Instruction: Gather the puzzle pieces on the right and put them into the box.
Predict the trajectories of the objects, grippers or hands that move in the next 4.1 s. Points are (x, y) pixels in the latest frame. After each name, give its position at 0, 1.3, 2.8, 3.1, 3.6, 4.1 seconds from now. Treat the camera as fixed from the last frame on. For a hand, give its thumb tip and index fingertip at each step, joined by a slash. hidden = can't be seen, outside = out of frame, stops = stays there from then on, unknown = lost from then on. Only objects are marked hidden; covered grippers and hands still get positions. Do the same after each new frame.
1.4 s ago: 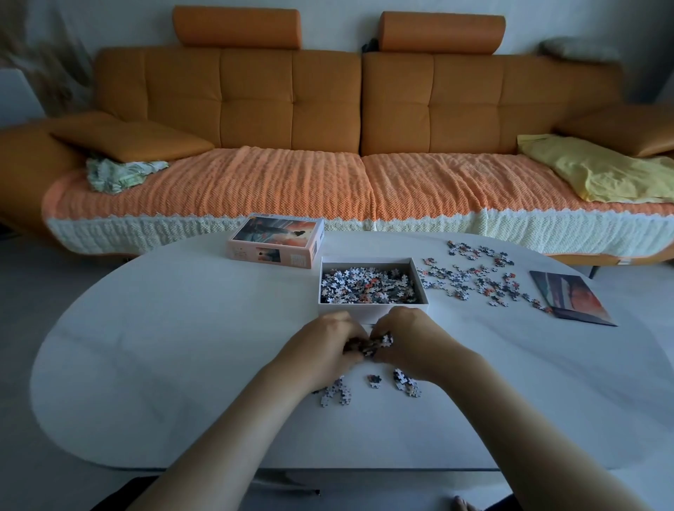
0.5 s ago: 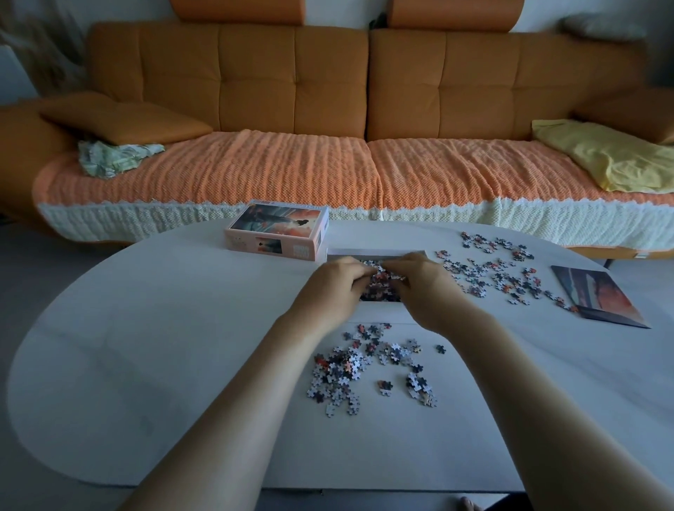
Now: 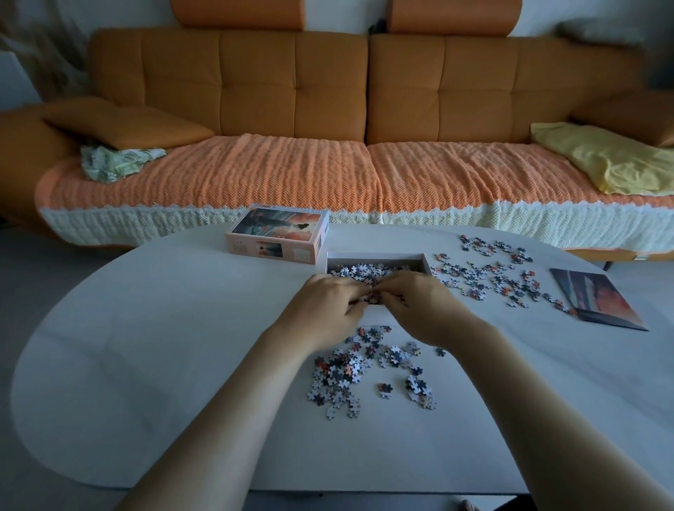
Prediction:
bunch of jigsaw puzzle pieces: (358, 366) (372, 361) (377, 282) (372, 365) stops
left hand: (368, 297)/(378, 290) (358, 372)/(361, 330) (370, 272)/(377, 260) (366, 274)/(371, 251) (361, 307)/(362, 283) (361, 347)/(353, 320)
right hand: (385, 292)/(374, 299) (409, 370)/(382, 339) (393, 275)/(383, 265) (397, 273)/(382, 269) (373, 299)/(364, 288) (377, 319)/(351, 314)

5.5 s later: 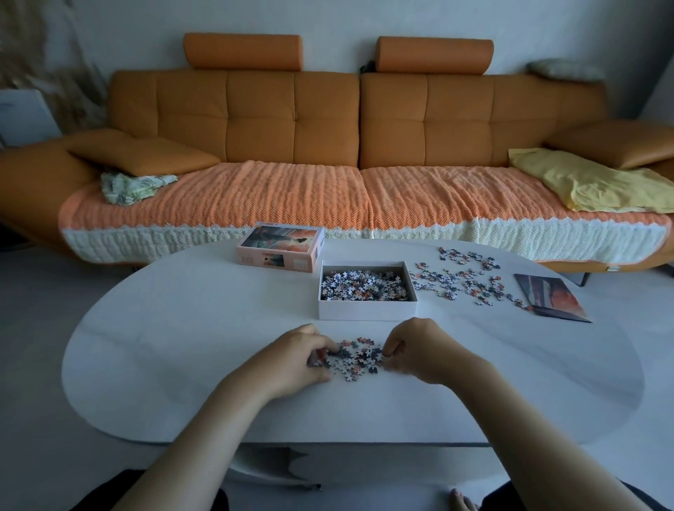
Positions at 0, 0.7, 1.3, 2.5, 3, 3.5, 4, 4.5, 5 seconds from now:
bunch of jigsaw puzzle pieces: (355, 358) (351, 356) (354, 341) (358, 284) (349, 349) (349, 349) (349, 345) (350, 344) (352, 339)
left hand: (335, 372)/(342, 343) (325, 353)/(336, 329) (351, 350)/(350, 338) (340, 283)/(353, 275) (319, 303)/(338, 302) (325, 350)/(339, 326) (340, 351)/(339, 312) (348, 355)/(350, 322) (346, 344)/(353, 338)
right hand: (386, 362)/(384, 354) (358, 376)/(358, 326) (353, 350)/(355, 340) (373, 280)/(361, 278) (367, 304)/(346, 304) (368, 335)/(341, 324) (363, 356)/(354, 325) (352, 357)/(350, 325) (360, 341)/(357, 342)

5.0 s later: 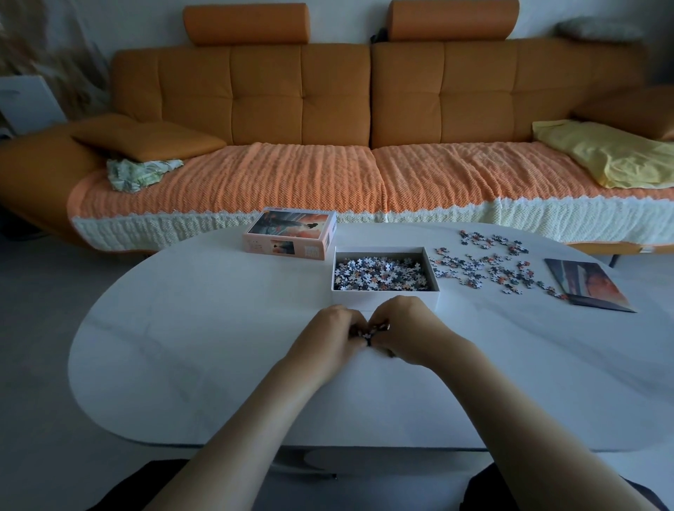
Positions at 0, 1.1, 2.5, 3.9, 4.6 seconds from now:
bunch of jigsaw puzzle pieces: (370, 332) (374, 341) (368, 340) (376, 274) (375, 335)
left hand: (363, 338)/(370, 331) (376, 288)/(383, 281) (357, 346)/(359, 322) (368, 276)/(372, 270) (373, 341)/(380, 331)
right hand: (379, 335)/(375, 335) (386, 281)/(374, 286) (374, 348)/(371, 322) (391, 274)/(377, 268) (377, 338)/(371, 335)

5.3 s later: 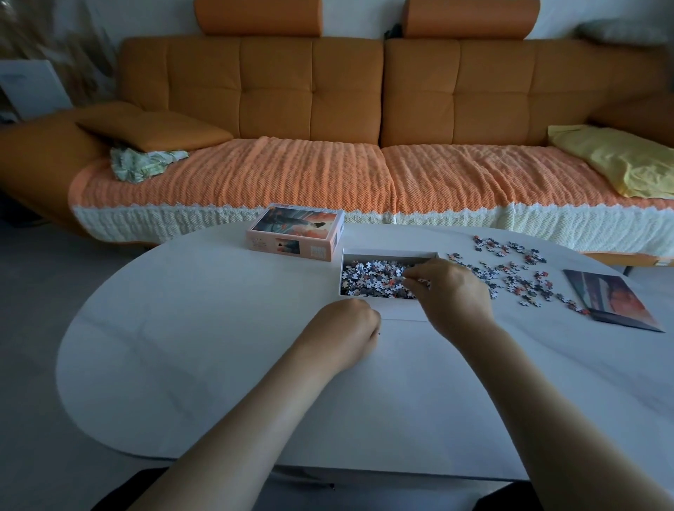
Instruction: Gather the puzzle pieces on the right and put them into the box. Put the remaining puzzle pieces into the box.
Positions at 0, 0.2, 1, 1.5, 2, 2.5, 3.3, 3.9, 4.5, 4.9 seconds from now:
bunch of jigsaw puzzle pieces: (409, 279) (393, 275) stops
bunch of jigsaw puzzle pieces: (510, 273) (510, 273) (510, 273) (510, 273) (510, 273) (508, 272) (509, 278) (494, 288) (508, 338) (479, 370)
left hand: (365, 326)/(365, 336) (374, 318)/(376, 327) (367, 265)/(359, 283) (379, 281)/(379, 262) (418, 268)/(417, 239) (492, 273)/(472, 248) (505, 244)/(498, 250) (509, 256)/(502, 245) (517, 325)/(503, 307) (481, 343)/(490, 320)
right hand: (404, 278)/(403, 278) (405, 277)/(401, 280) (394, 280)/(394, 292) (386, 284)/(380, 285) (477, 284)/(470, 266) (521, 295)/(528, 272) (538, 267)/(521, 258) (516, 260)/(504, 245) (524, 332)/(505, 306) (481, 352)/(471, 322)

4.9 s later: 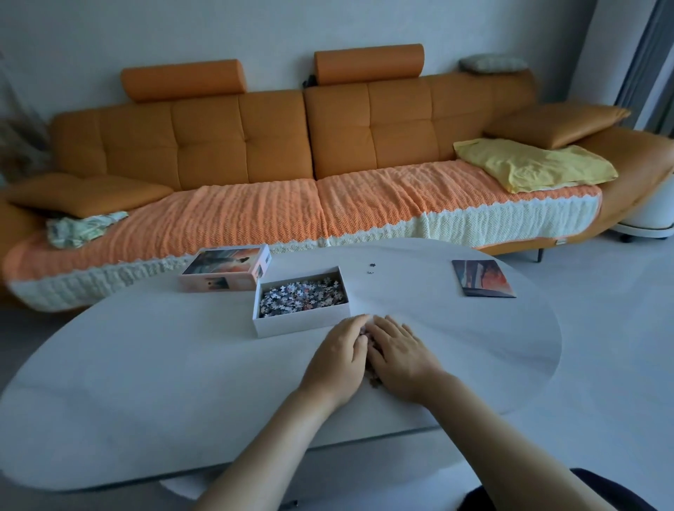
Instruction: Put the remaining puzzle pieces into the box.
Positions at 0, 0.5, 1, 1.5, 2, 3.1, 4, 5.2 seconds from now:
bunch of jigsaw puzzle pieces: (371, 356) (334, 367) (334, 367) (342, 364) (333, 374) (307, 361) (303, 354) (283, 298)
left hand: (362, 333)/(370, 313) (300, 330)/(306, 304) (310, 303)/(311, 281) (347, 348)/(345, 309) (353, 399)/(339, 324) (280, 321)/(278, 290) (295, 352)/(302, 340) (262, 287)/(268, 284)
right hand: (368, 341)/(365, 319) (329, 326)/(325, 328) (364, 292)/(363, 272) (363, 300)/(362, 288) (328, 358)/(338, 330) (330, 310)/(313, 284) (311, 348)/(303, 344) (305, 299)/(291, 293)

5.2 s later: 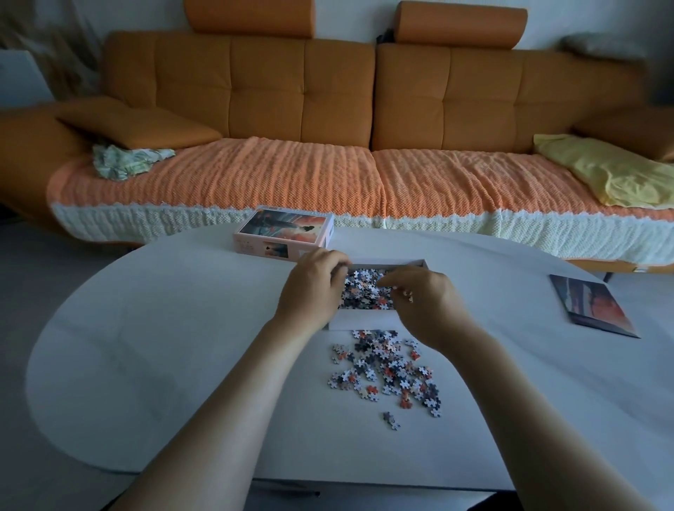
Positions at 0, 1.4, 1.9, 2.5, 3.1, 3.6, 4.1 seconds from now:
bunch of jigsaw puzzle pieces: (369, 287) (377, 364) (380, 351) (378, 284) (392, 367) (402, 374) (402, 373)
left hand: (343, 268)/(349, 264) (369, 378)/(366, 325) (368, 350)/(378, 342) (367, 275)/(371, 261) (365, 304)/(372, 291) (406, 389)/(401, 337) (409, 403)/(401, 342)
right hand: (393, 292)/(377, 281) (387, 366)/(380, 328) (385, 357)/(378, 346) (394, 283)/(388, 275) (389, 304)/(375, 301) (422, 360)/(391, 343) (422, 387)/(414, 357)

